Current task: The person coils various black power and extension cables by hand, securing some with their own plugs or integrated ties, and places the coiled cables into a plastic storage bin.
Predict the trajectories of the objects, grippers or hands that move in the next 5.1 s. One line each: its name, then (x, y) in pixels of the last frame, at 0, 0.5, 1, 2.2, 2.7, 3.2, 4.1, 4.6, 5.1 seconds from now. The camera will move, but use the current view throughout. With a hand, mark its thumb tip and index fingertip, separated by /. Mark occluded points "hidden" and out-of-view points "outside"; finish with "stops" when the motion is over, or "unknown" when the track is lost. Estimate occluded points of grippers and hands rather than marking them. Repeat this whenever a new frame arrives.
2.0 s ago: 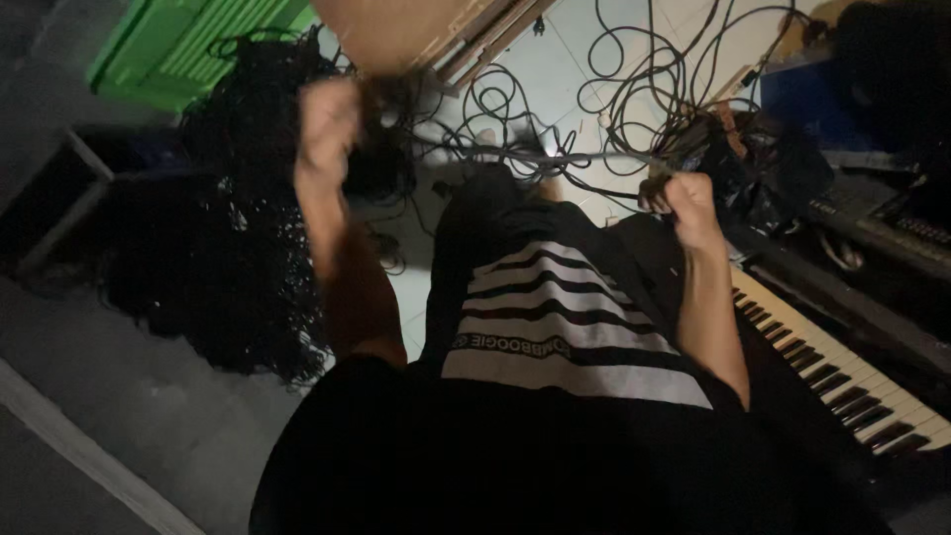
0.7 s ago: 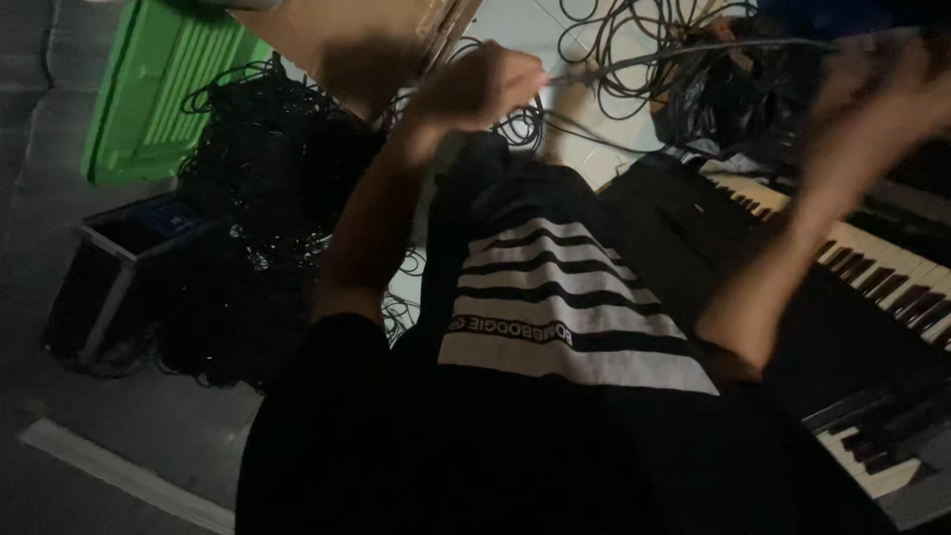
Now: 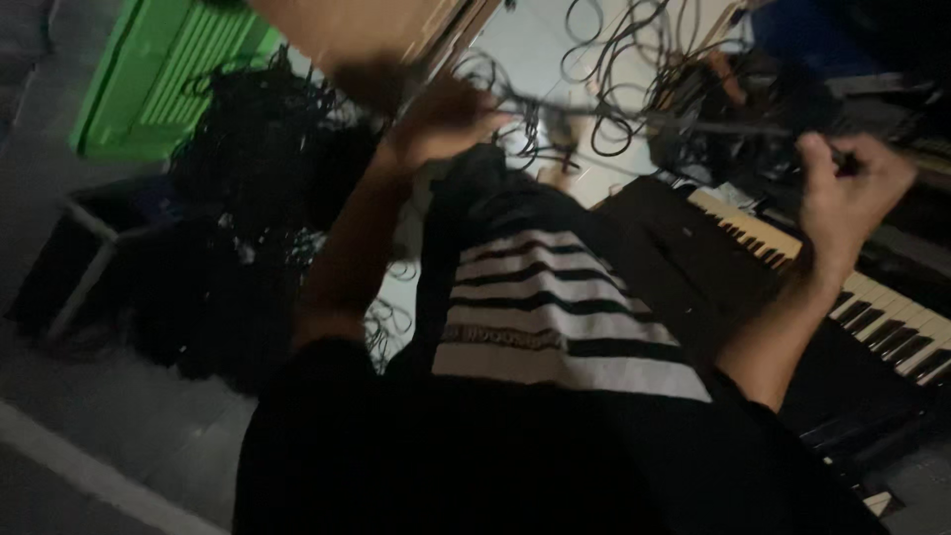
black extension cord with white power strip: (639, 119) (571, 157) (471, 160) (554, 94) (575, 131) (560, 157) (596, 115) (539, 152) (567, 76)
left hand: (514, 129)/(485, 124) (514, 151)/(512, 144) (358, 116)/(378, 116) (338, 76)/(344, 64) (529, 135)/(511, 123) (549, 160)/(541, 157) (458, 149)/(446, 157) (505, 164)/(492, 165) (515, 117)/(509, 140)
right hand: (812, 155)/(820, 163) (642, 181)/(661, 129) (530, 174)/(532, 153) (802, 113)/(801, 123) (656, 139)/(671, 128) (586, 161)/(593, 146) (887, 77)/(881, 96) (595, 157)/(629, 151) (640, 109)/(674, 79)

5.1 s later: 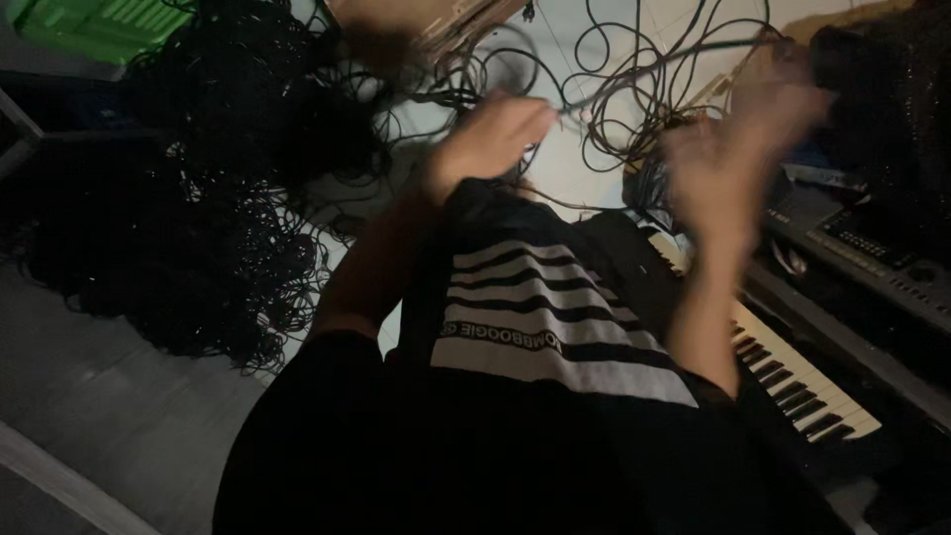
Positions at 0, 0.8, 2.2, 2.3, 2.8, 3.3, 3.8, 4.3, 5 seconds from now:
black extension cord with white power strip: (609, 89) (643, 127) (629, 149) (623, 144) (578, 117) (628, 106) (649, 110) (641, 87) (600, 146)
left hand: (551, 117)/(537, 137) (513, 118)/(526, 110) unknown

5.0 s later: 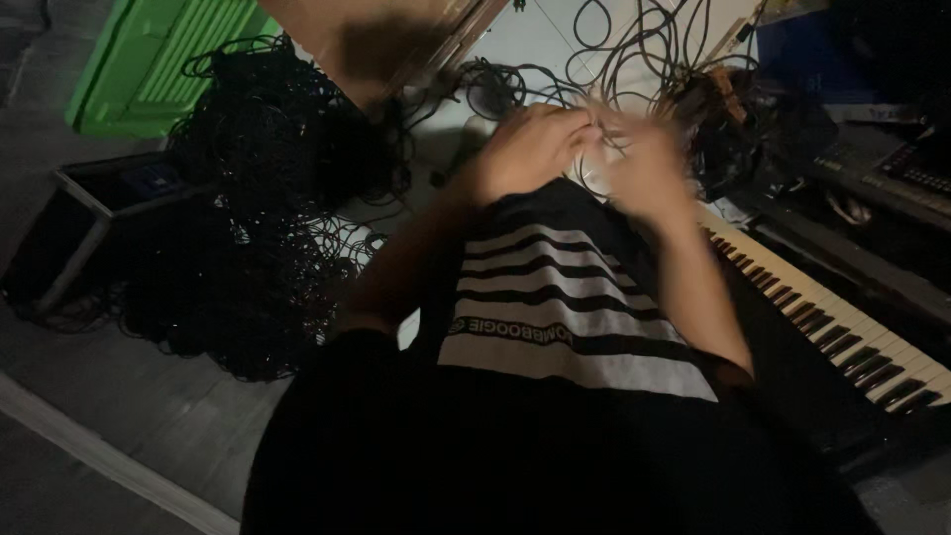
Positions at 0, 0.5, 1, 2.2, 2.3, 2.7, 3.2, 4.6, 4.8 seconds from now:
black extension cord with white power strip: (594, 131) (592, 140) (585, 124) (598, 138) (606, 137) (642, 96) (637, 56) (601, 57) (583, 107)
left hand: (571, 139)/(562, 140) (572, 145)/(557, 142) (571, 129)/(563, 123) (612, 104)/(641, 64) (625, 116)/(636, 67) (589, 139)/(626, 43) (534, 60)/(537, 58) (540, 85)/(538, 79) (566, 110)/(596, 81)
right hand: (615, 109)/(624, 101) (629, 113)/(640, 105) (608, 114)/(622, 106) (587, 105)/(640, 24) (585, 107)/(624, 22) outside/(668, 15) (770, 29)/(726, 53) unknown

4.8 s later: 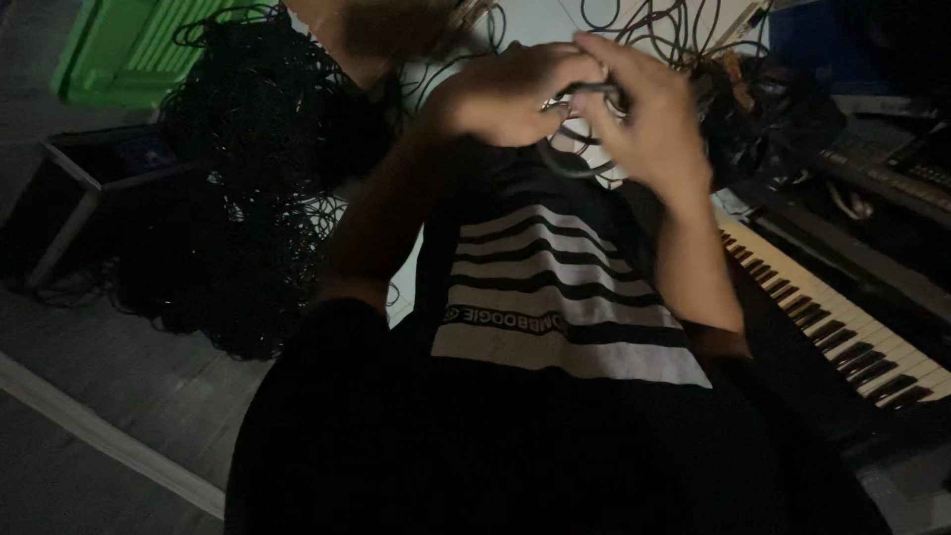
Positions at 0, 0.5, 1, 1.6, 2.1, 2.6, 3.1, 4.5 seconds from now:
black extension cord with white power strip: (582, 104) (635, 65) (659, 58) (518, 94) (571, 95) (576, 105) (567, 80) (534, 34)
left hand: (565, 107)/(596, 77) (583, 77)/(579, 72) (564, 132)/(572, 131) outside (573, 35)/(575, 29) (558, 125)/(533, 97) (463, 76)/(458, 69) (524, 47)/(513, 39)
right hand: (605, 89)/(613, 47) (686, 41)/(672, 43) outside/(744, 22) (759, 149)/(764, 176) (566, 147)/(550, 127) (578, 97)/(571, 112) (696, 121)/(675, 127) (549, 26)/(548, 37)

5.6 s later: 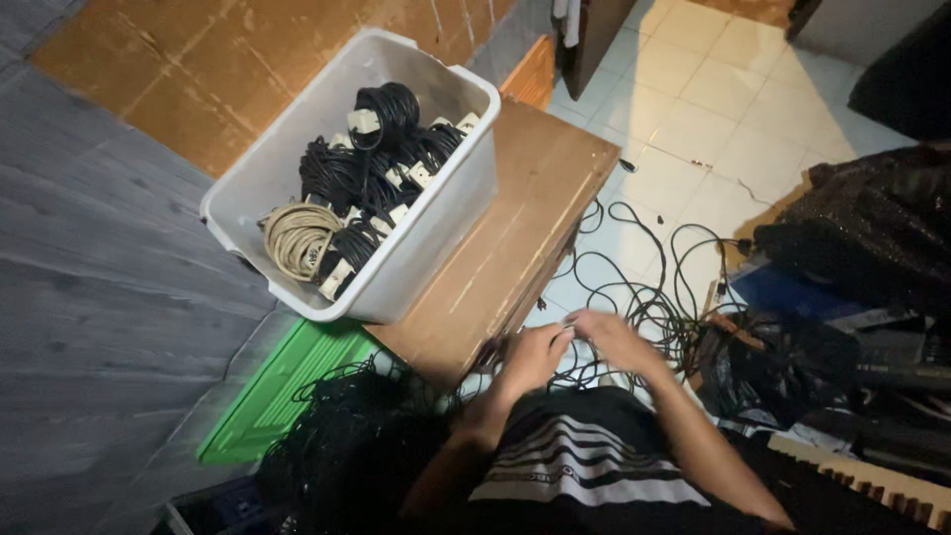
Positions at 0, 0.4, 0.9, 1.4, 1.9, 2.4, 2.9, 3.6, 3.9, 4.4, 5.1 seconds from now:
black extension cord with white power strip: (569, 328) (608, 308) (631, 322) (574, 307) (579, 336) (558, 339) (571, 328) (612, 297) (578, 268) (607, 271) (585, 330)
left hand: (565, 335)/(558, 338) (552, 332)/(543, 337) (581, 353)/(570, 362) (574, 331)/(560, 341) (567, 328)/(553, 337) (548, 339)/(538, 343) (586, 347)/(588, 324) (604, 342)/(589, 308) (556, 292)/(560, 262) (567, 301)/(575, 267) (558, 324)/(571, 306)
right hand: (594, 315)/(589, 318) (682, 285)/(677, 290) (708, 286)/(712, 295) (743, 262)/(735, 281) (714, 275)/(712, 290) (685, 299)/(685, 319) (625, 322)/(640, 338) (651, 269)/(642, 278) (589, 333)/(591, 337) (612, 326)/(610, 349) (633, 340)/(654, 359)

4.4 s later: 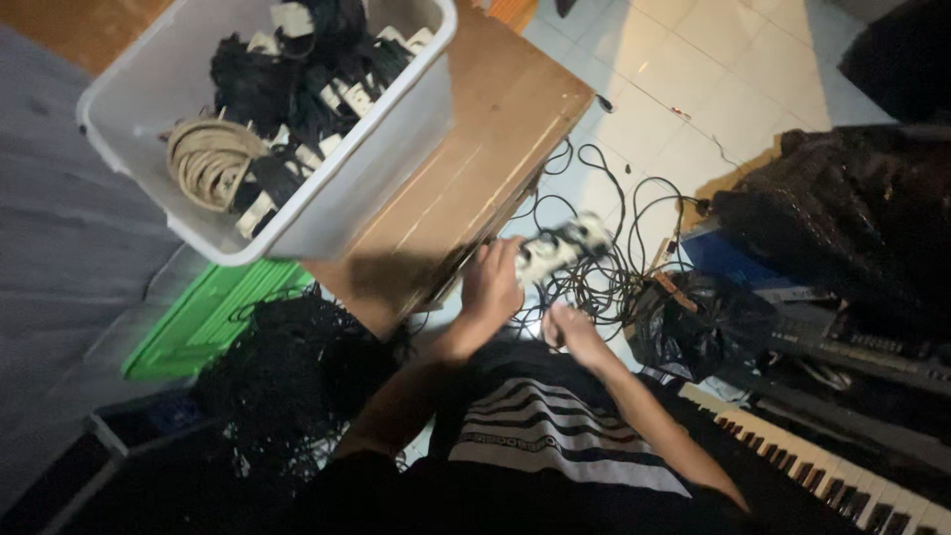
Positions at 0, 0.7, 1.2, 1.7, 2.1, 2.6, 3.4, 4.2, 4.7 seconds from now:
black extension cord with white power strip: (559, 248) (527, 307) (524, 280) (519, 282) (543, 358) (547, 272) (466, 228) (445, 261) (383, 279)
left hand: (511, 278)/(524, 244) (499, 299)/(515, 283) (491, 295)/(502, 272) (498, 289)/(492, 276) (502, 360)/(523, 328) (500, 293)/(508, 266) (442, 254)/(436, 235) (423, 307)/(421, 288) (378, 315)/(371, 292)
right hand: (556, 304)/(550, 326) (574, 321)/(592, 340) (559, 327)/(565, 343) (547, 337)/(550, 349) (556, 317)/(557, 325) (551, 334)/(571, 325) (526, 334)/(530, 337) (483, 328)/(478, 331) (494, 354)/(500, 343)

